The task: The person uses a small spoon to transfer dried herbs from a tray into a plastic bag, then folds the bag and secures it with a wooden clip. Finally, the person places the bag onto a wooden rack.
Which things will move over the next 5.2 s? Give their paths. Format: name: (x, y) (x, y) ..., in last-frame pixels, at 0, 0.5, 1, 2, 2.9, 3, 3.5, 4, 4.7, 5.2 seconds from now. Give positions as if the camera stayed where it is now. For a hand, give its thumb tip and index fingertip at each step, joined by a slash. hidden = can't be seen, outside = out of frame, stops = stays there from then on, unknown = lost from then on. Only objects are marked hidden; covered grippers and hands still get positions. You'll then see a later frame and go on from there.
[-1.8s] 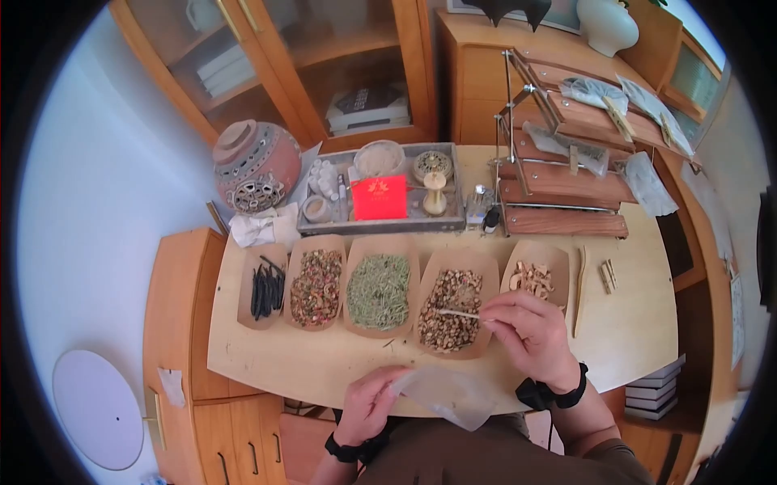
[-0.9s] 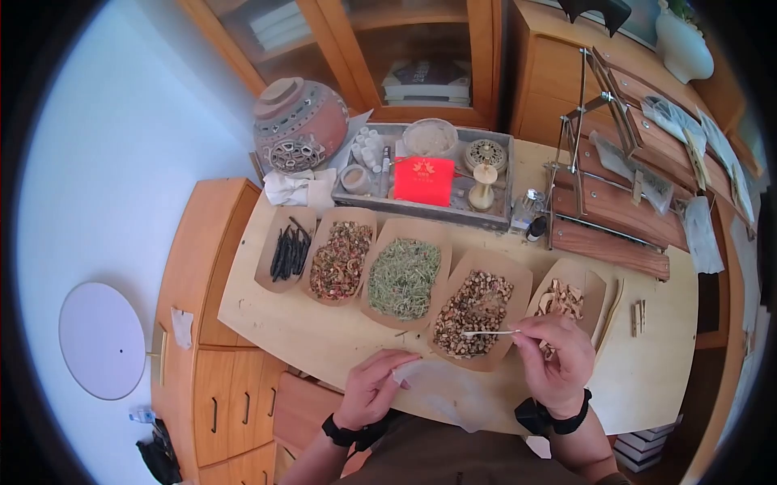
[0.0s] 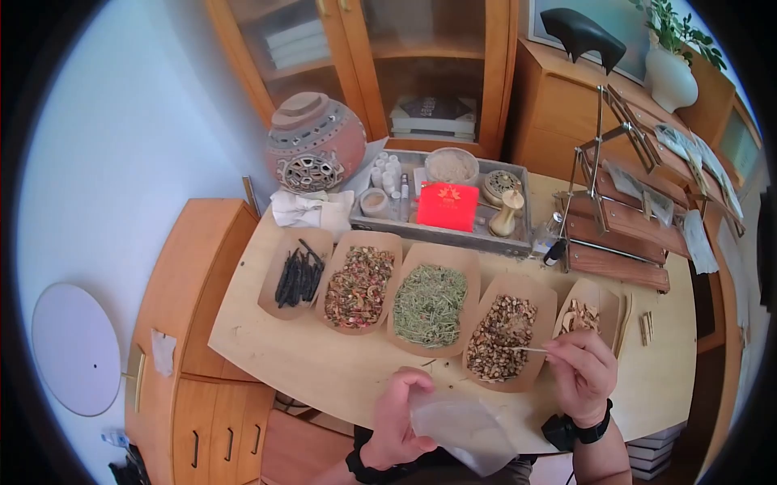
small metal spoon: (529, 349) (529, 350) (537, 342) (530, 328) (525, 335) (528, 327) (529, 371) (533, 348) (528, 361) (544, 361)
left hand: (434, 438)/(424, 380) (423, 408)/(434, 385) (440, 426)/(441, 387) (439, 424)/(435, 380) (438, 425)/(433, 379) (433, 426)/(430, 381) (425, 421)/(420, 377) (434, 419)/(431, 381) stops
right hand: (549, 351)/(551, 346) (550, 349)/(549, 342) (555, 341)/(556, 330) (549, 354)/(549, 347) (553, 368)/(548, 359) (563, 360)/(557, 350) (563, 378)/(561, 373) (568, 354)/(561, 352) (558, 369)/(553, 364) (565, 371)/(565, 369)

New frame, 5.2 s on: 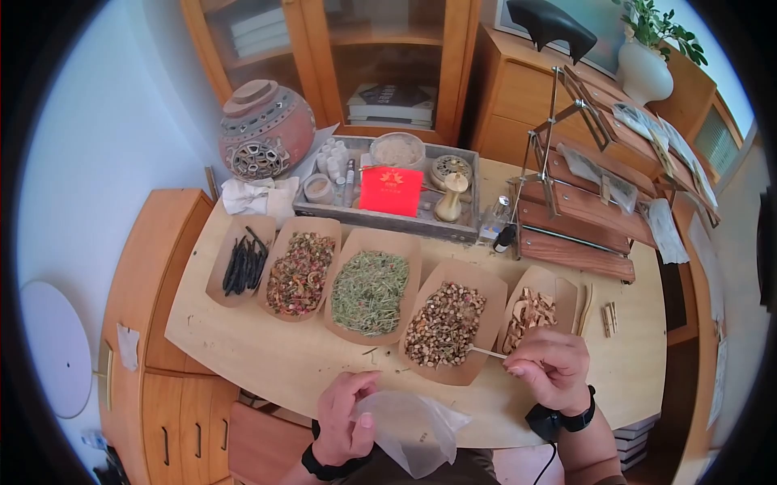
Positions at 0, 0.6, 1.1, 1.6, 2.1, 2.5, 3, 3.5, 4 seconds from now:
small metal spoon: (487, 352) (486, 352) (473, 344) (468, 330) (476, 311) (479, 310) (483, 323) (479, 326) (473, 327)
right hand: (511, 364)/(511, 362) (509, 367)/(508, 364) (496, 370)/(493, 362) (496, 354)/(491, 345) (518, 335)/(508, 326) (524, 332)/(514, 325) (520, 339)/(515, 334) (516, 343)/(513, 338) (510, 345)/(508, 340)

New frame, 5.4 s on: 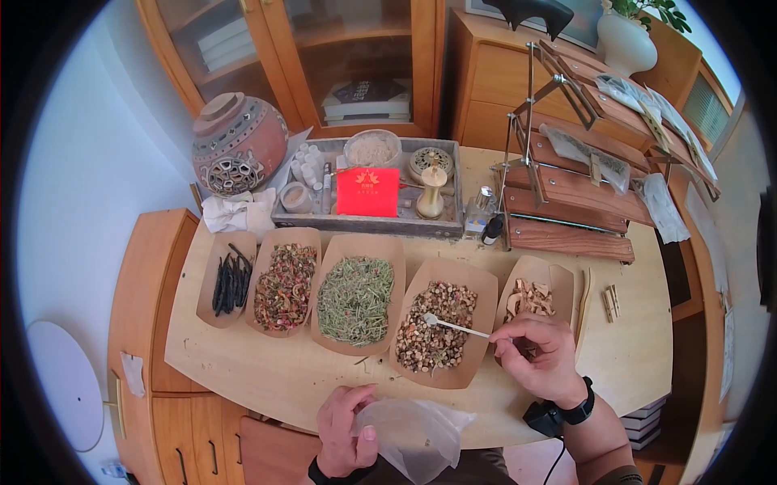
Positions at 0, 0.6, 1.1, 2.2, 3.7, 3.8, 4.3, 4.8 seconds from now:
small metal spoon: (458, 327) (457, 328) (459, 327) (466, 318) (464, 338) (456, 332) (459, 344) (473, 313)
clear plastic bag: (416, 436) (417, 435) hidden (417, 431) (424, 433) (425, 433) (428, 415) (434, 445)
paper tray of brown dried herb pieces: (442, 324) (442, 324) (442, 324) (442, 324) (442, 324) (442, 324) (445, 324) (446, 339)
right hand: (499, 345)/(493, 340) (499, 345)/(493, 340) (498, 344)/(494, 338) (509, 341)/(502, 334) (517, 362)/(504, 354) (510, 359)/(497, 349) (507, 358)/(494, 347) (521, 330)/(511, 319)

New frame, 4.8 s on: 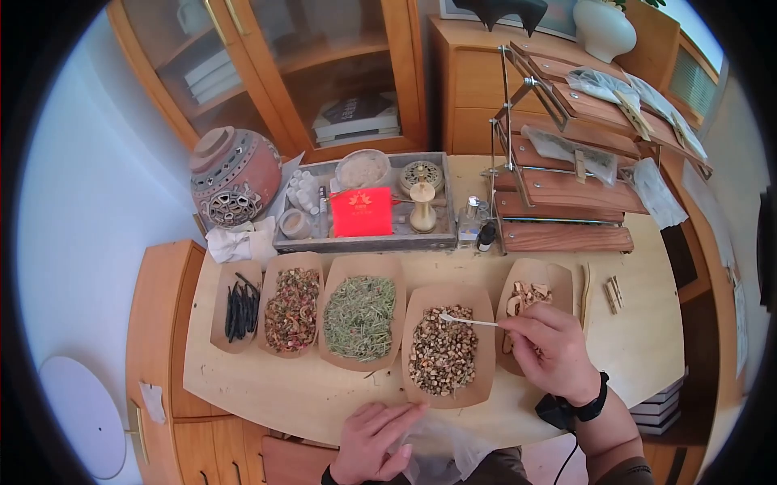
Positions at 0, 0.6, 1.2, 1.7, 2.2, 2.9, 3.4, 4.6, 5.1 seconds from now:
small metal spoon: (470, 321) (468, 334) (468, 342) (467, 343) (466, 344) (465, 344) (461, 348) stops
right hand: (519, 333)/(508, 324) (513, 339)/(501, 334) (511, 343)/(499, 337) (509, 344)/(498, 339) (506, 344)/(494, 340) (507, 346)/(493, 340) (504, 349)/(491, 342) (500, 357)/(487, 353) unknown

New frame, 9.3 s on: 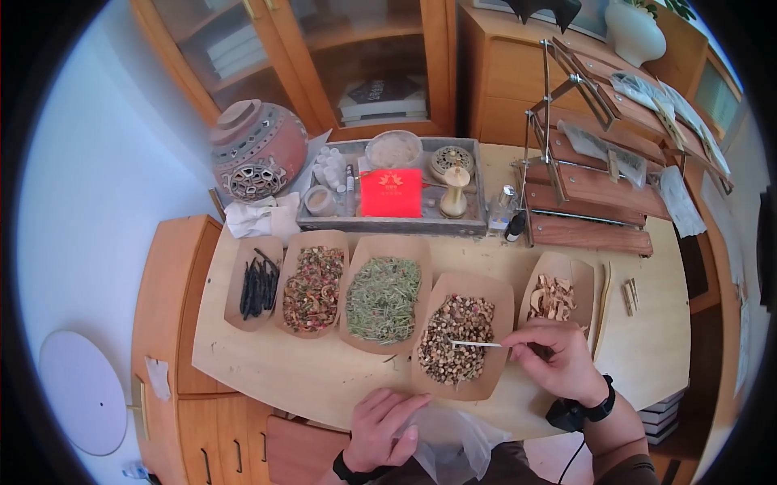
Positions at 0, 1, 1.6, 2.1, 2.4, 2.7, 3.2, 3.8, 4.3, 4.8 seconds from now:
small metal spoon: (477, 343) (497, 338) (488, 341) (489, 353) (488, 356) (484, 358) (478, 361) (479, 361) (478, 361) (484, 352)
right hand: (519, 350)/(506, 343) (544, 332)/(533, 328) (530, 335)/(517, 332) (536, 338)/(523, 336) (533, 341)/(520, 341) (530, 343)/(516, 343) (523, 348)/(508, 348) (524, 349)/(509, 346) (523, 349)/(508, 347) (528, 342)/(516, 339)

